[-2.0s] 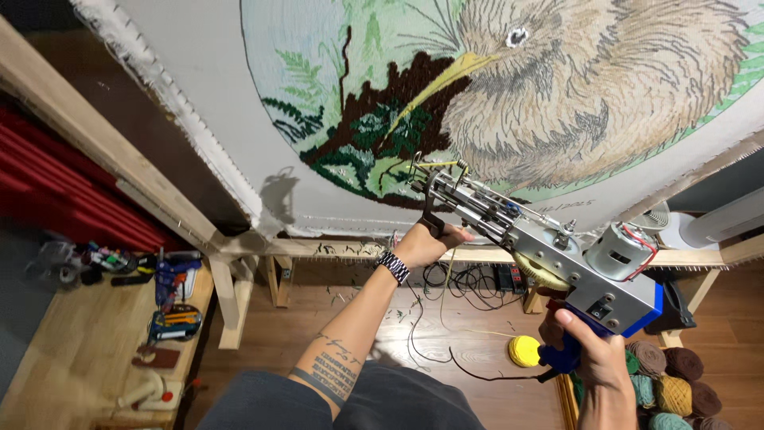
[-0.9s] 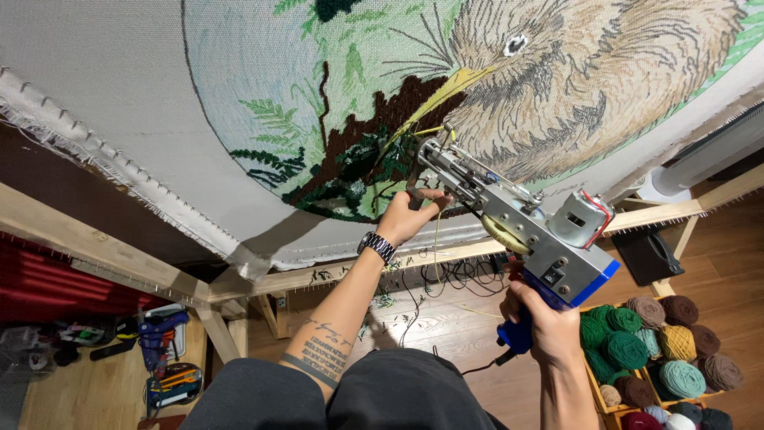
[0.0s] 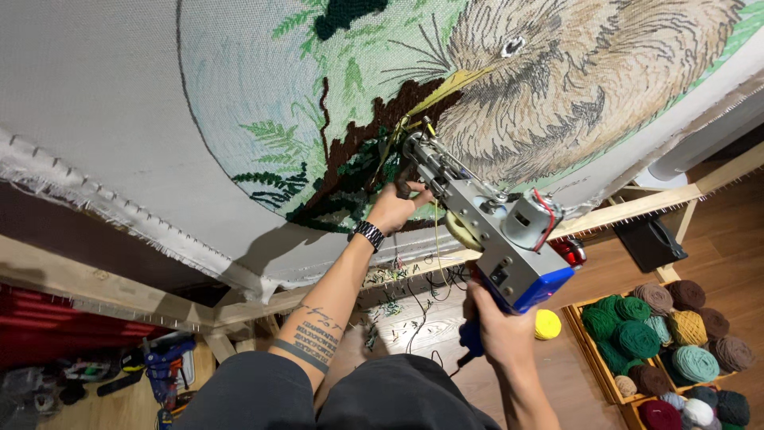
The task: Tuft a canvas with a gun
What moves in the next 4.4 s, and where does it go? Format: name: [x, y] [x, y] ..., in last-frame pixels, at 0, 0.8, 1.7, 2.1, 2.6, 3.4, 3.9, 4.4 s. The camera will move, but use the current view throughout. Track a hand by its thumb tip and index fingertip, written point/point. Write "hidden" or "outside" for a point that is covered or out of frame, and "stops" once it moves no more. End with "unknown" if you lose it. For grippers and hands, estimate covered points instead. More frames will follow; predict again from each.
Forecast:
silver and blue tufting gun: [489, 227] [484, 237] [502, 252] [499, 247] [507, 248] [477, 215] [496, 210] [483, 213]
left hand: [432, 192]/[426, 192] [419, 200]/[412, 207] [443, 214]/[431, 208] [431, 227]/[432, 206] [449, 215]/[437, 208] [430, 187]/[423, 182] [417, 185]/[407, 193] [400, 172]/[391, 199]
right hand: [474, 284]/[477, 298] [464, 295]/[455, 281] [488, 310]/[483, 302] [491, 312]/[489, 313] [499, 312]/[497, 310] [473, 288]/[482, 272] [483, 263]/[476, 256] [462, 267]/[458, 259]

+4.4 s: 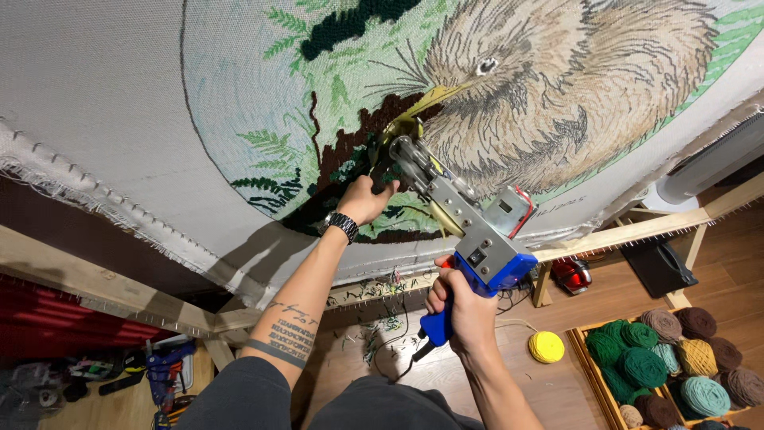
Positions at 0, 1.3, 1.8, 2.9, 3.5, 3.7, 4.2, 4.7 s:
silver and blue tufting gun: [463, 221] [471, 219] [475, 218] [480, 211] [485, 209] [485, 208] [488, 205] [478, 214]
left hand: [389, 180]/[378, 205] [409, 175]/[385, 186] [395, 183]/[403, 175] [420, 167]/[402, 191] [422, 163]/[419, 186] [421, 163]/[424, 174] stops
right hand: [438, 271]/[434, 263] [450, 269]/[456, 285] [453, 270]/[448, 263] [456, 261]/[450, 254] [463, 259]/[455, 251] [462, 257]/[454, 248] [467, 257]/[461, 249] [468, 272]/[477, 254]

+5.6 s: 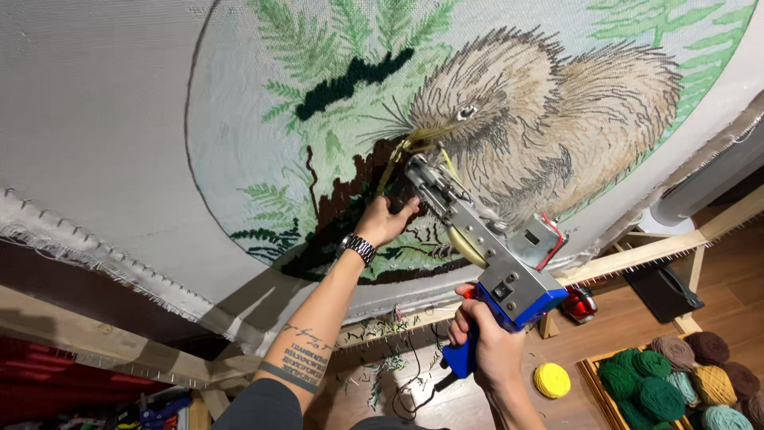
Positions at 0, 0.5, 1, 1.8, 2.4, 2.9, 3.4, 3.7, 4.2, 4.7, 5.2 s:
silver and blue tufting gun: [483, 246] [486, 246] [486, 251] [493, 242] [502, 239] [509, 237] [515, 234] [519, 231] [525, 227] [540, 223] [615, 259]
left hand: [419, 199]/[416, 214] [419, 199]/[396, 211] [420, 200]/[424, 211] [427, 193]/[427, 205] [434, 192]/[426, 211] [437, 186]/[433, 205] [444, 187]/[418, 208] [443, 182]/[444, 201] [449, 177]/[450, 193] [459, 179]/[443, 198] [519, 223]/[521, 237]
right hand: [466, 300]/[457, 293] [463, 302]/[454, 291] [463, 305]/[452, 286] [470, 299]/[461, 283] [479, 296]/[468, 288] [484, 293]/[472, 276] [489, 293]/[477, 283] [493, 288]/[483, 279] [500, 283]/[487, 273] [512, 282]/[497, 264] [600, 332]/[617, 355]

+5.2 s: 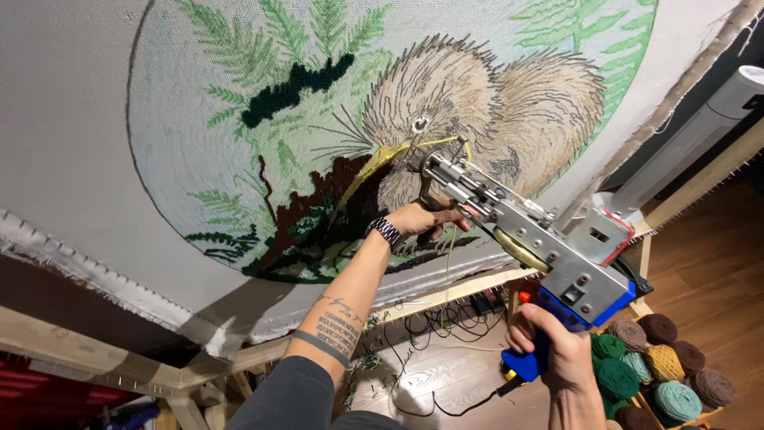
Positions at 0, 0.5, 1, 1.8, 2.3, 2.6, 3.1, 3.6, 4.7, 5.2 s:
silver and blue tufting gun: [540, 242] [567, 272] [569, 281] [556, 292] [532, 302] [526, 294] [498, 283] [462, 285] [432, 268] [412, 255]
left hand: [461, 214]/[465, 227] [477, 245]/[474, 239] [370, 185]/[361, 199] [387, 242]/[398, 229] [446, 291]/[438, 279] [439, 285]/[447, 284] [410, 269]/[421, 273] [393, 266]/[393, 266] [381, 251]/[385, 247] [370, 232]/[368, 227]
right hand: [525, 307]/[539, 327] [566, 317]/[577, 312] [580, 327]/[586, 315] [574, 344]/[576, 325] [588, 354]/[546, 333] [562, 342]/[556, 326] [518, 330]/[512, 320] [445, 339]/[453, 338] [410, 321]/[417, 317] [386, 302]/[383, 295]

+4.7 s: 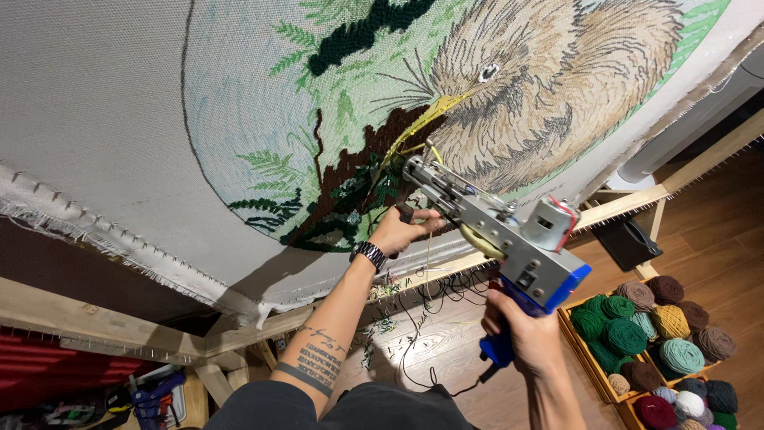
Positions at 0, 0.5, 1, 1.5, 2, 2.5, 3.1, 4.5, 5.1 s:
silver and blue tufting gun: [504, 239] [473, 225] [474, 220] [492, 221] [551, 253] [533, 248] [509, 229] [488, 216] [499, 209]
left hand: [442, 222]/[440, 217] [420, 201]/[413, 196] [422, 194]/[415, 191] [435, 199]/[424, 182] [476, 219]/[468, 233] [465, 231]/[461, 238] [451, 216]/[453, 219] [412, 219]/[420, 194] [441, 190]/[434, 190]
right hand: [489, 295]/[493, 290] [457, 275]/[452, 268] [460, 268]/[458, 265] [477, 271]/[472, 261] [539, 312]/[554, 320] [525, 308]/[533, 312] [502, 284]/[493, 271] [484, 264]/[477, 262] [492, 258]/[483, 255]

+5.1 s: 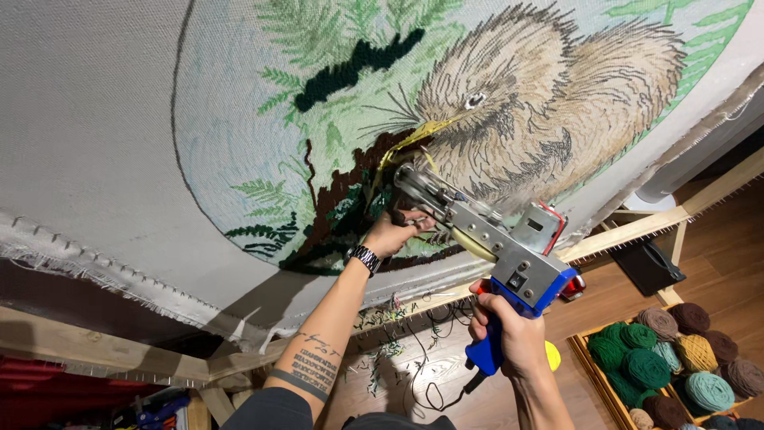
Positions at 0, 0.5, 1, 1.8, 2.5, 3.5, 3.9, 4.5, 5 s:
silver and blue tufting gun: [492, 241] [496, 239] [557, 276] [596, 289] [593, 287] [550, 292] [549, 290] [523, 271] [496, 257]
left hand: [434, 220]/[429, 219] [427, 224]/[435, 212] [473, 245]/[463, 259] [393, 178]/[391, 184] [402, 180]/[398, 180] [465, 261]/[457, 268] [473, 272]/[468, 276] [430, 268]/[456, 262] [445, 239]/[427, 245]
right hand: [481, 295]/[473, 291] [486, 293]/[472, 282] [555, 341]/[558, 343] [594, 356]/[587, 343] [588, 357]/[602, 364] [557, 361]/[565, 357] [555, 357]/[561, 354] [526, 334]/[533, 330] [495, 321]/[500, 322]

